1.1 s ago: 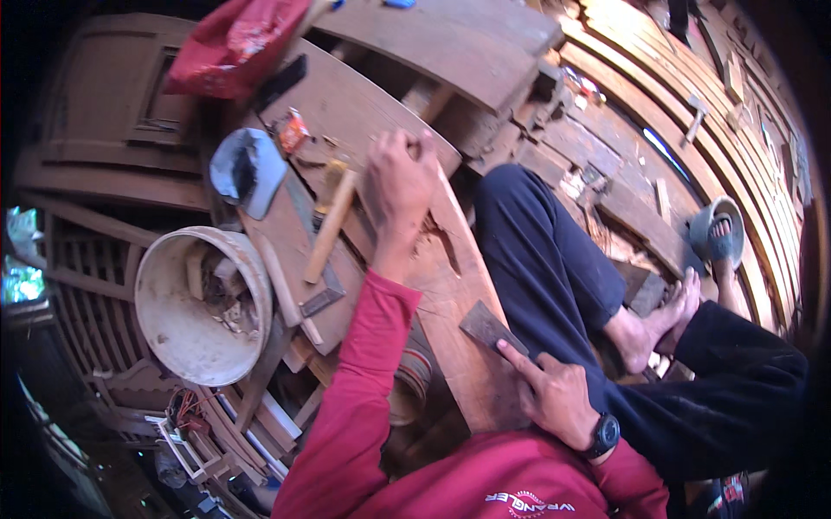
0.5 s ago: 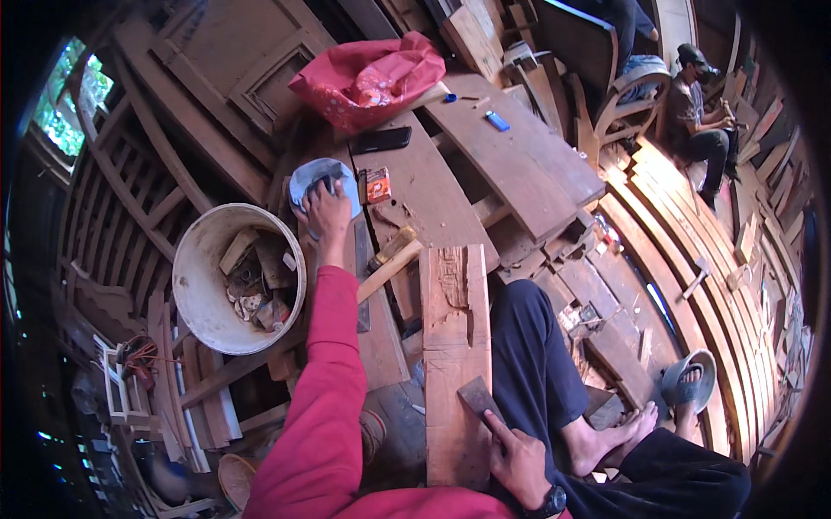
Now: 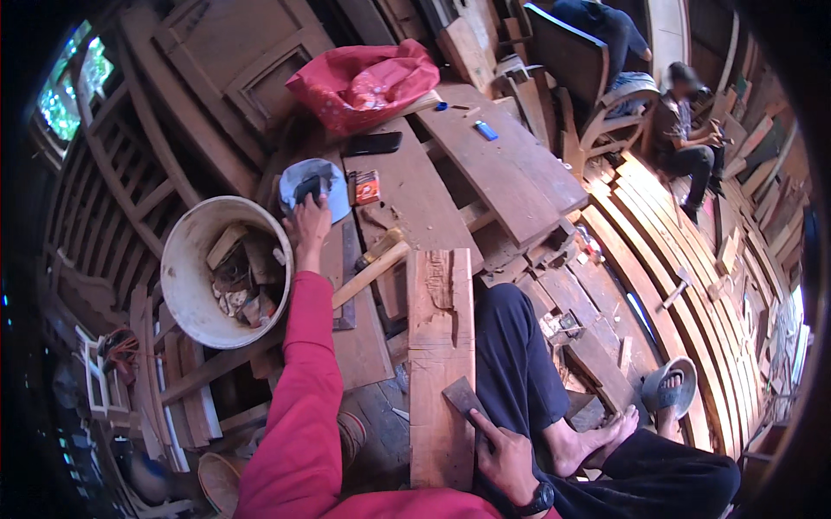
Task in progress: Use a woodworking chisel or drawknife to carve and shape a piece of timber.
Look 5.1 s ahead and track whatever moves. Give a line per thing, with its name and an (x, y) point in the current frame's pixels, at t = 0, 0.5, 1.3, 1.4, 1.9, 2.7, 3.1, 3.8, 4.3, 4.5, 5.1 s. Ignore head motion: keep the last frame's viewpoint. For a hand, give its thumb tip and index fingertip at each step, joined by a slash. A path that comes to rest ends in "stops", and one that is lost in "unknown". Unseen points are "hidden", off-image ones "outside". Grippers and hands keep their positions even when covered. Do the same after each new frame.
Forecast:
flat steel chisel blade: (464, 400) (467, 399) (470, 400) (470, 400) (465, 408) (453, 405) (449, 411) (445, 386) (443, 405) (445, 406) (460, 401)
left hand: (321, 194)/(307, 191) (496, 257)/(511, 227) (470, 293)/(474, 265) (457, 259)/(452, 239) (469, 264)/(457, 250) (462, 257)/(453, 250) (462, 254)/(454, 249) stops
right hand: (481, 441)/(474, 414) (488, 440)/(480, 412) (491, 442)/(481, 412) (493, 443)/(481, 413) (479, 458)/(471, 423) (468, 457)/(457, 426) (455, 456)/(445, 428) (450, 446)/(441, 420) (447, 457)/(438, 428) (449, 457)/(437, 429) (461, 449)/(452, 423)

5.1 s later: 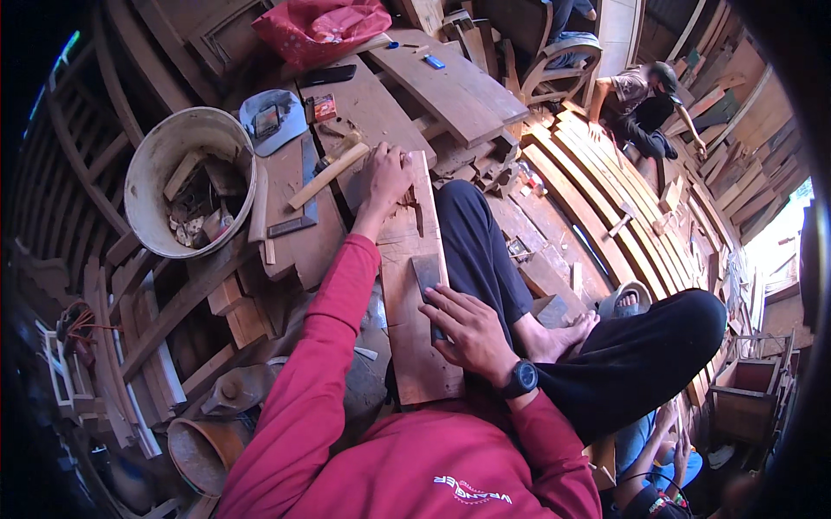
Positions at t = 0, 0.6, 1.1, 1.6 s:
right hand: (436, 339)/(423, 305) (433, 338)/(423, 306) (437, 343)/(425, 311) (446, 351)/(434, 322)

